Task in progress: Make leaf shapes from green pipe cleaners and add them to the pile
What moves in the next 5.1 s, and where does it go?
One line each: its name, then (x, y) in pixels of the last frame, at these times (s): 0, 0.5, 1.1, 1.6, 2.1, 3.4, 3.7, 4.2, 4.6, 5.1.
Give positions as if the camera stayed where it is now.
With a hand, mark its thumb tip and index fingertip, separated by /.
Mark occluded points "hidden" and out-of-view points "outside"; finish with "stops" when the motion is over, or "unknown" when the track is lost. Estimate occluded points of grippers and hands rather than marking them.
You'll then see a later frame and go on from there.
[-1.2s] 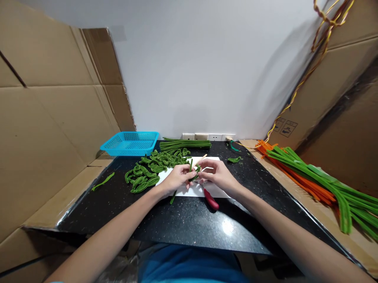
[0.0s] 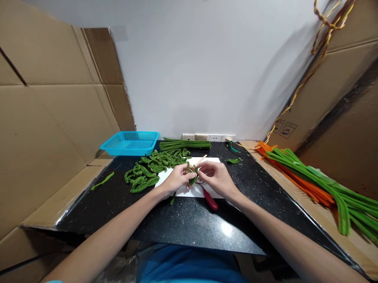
left hand: (200, 174)/(197, 173) (202, 176)/(196, 177) (199, 174)/(197, 173) (198, 174)/(194, 176) (199, 175)/(195, 171) (195, 166)/(194, 168) (195, 167)/(193, 165) (197, 170)/(197, 166) (198, 171)/(199, 169) (200, 173)/(198, 167)

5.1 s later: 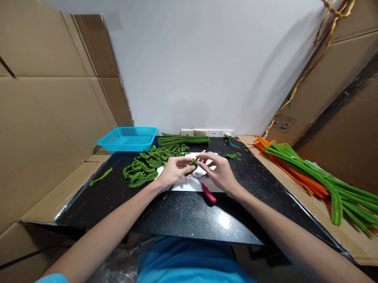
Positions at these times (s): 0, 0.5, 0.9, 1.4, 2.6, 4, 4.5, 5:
right hand: (198, 162)/(195, 160) (198, 164)/(197, 163) (198, 163)/(197, 162) (197, 165)/(196, 166) (198, 169)/(194, 163) (197, 169)/(197, 170) (197, 169)/(198, 171) (200, 168)/(199, 173)

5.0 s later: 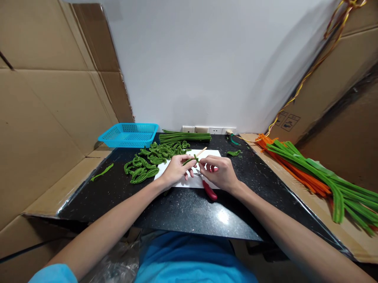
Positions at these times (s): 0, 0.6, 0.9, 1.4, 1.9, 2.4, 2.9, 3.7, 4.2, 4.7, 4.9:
green pipe cleaner: (191, 160) (193, 160) (192, 159) (194, 163) (197, 168) (189, 166) (189, 168) (197, 165) (196, 165) (191, 167) (191, 168)
left hand: (200, 161)/(199, 163) (199, 161)/(197, 164) (197, 161)/(197, 163) (198, 167)/(198, 169) (200, 171)/(199, 173) (198, 171)/(199, 170) (194, 167)/(198, 169) (201, 164)/(197, 172) (199, 163)/(195, 170) (197, 166)/(197, 175) (195, 167)/(198, 173)
right hand: (202, 165)/(201, 170) (200, 165)/(199, 168) (200, 163)/(198, 162) (202, 166)/(195, 162) (202, 170)/(196, 168) (197, 166)/(199, 175) (194, 161)/(199, 172) (208, 164)/(197, 162) (202, 164)/(198, 164) (198, 164)/(197, 171) (198, 164)/(197, 170)

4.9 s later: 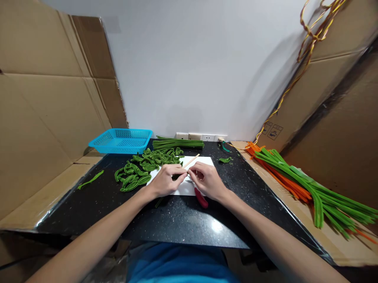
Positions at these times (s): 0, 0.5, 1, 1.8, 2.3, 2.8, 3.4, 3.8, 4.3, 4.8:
green pipe cleaner: (183, 175) (188, 176) (186, 175) (188, 170) (189, 178) (182, 186) (184, 177) (188, 174) (184, 176) (181, 169)
left hand: (187, 174)/(190, 179) (191, 175)/(188, 182) (191, 174)/(186, 185) (189, 171)/(186, 179) (190, 178)/(184, 184) (189, 183)/(182, 190) (188, 179)/(187, 185) (191, 175)/(187, 183) (189, 177)/(188, 186) (193, 172)/(189, 174)
right hand: (190, 171)/(189, 177) (188, 172)/(195, 181) (187, 171)/(193, 182) (190, 172)/(188, 171) (191, 178)/(190, 176) (190, 181)/(192, 186) (184, 172)/(196, 183) (189, 173)/(192, 180) (186, 172)/(192, 181) (190, 167)/(191, 173)

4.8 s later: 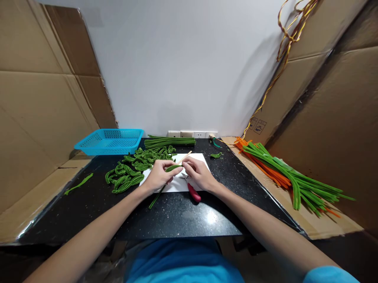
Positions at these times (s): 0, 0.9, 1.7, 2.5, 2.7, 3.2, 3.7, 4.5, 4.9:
green pipe cleaner: (174, 167) (175, 168) (179, 173) (173, 175) (174, 175) (174, 178) (174, 179) (172, 175) (179, 172)
left hand: (185, 168)/(182, 171) (185, 167)/(182, 175) (183, 172)/(181, 179) (178, 173)/(173, 179) (178, 174)/(171, 180) (178, 178)/(170, 184) (177, 178)/(171, 186) (179, 178)/(176, 184) (181, 172)/(178, 181)
right hand: (183, 164)/(183, 169) (182, 165)/(186, 175) (181, 170)/(187, 179) (182, 173)/(183, 176) (183, 173)/(183, 178) (180, 177)/(184, 183) (177, 176)/(182, 184) (177, 173)/(180, 182) (183, 165)/(183, 177)

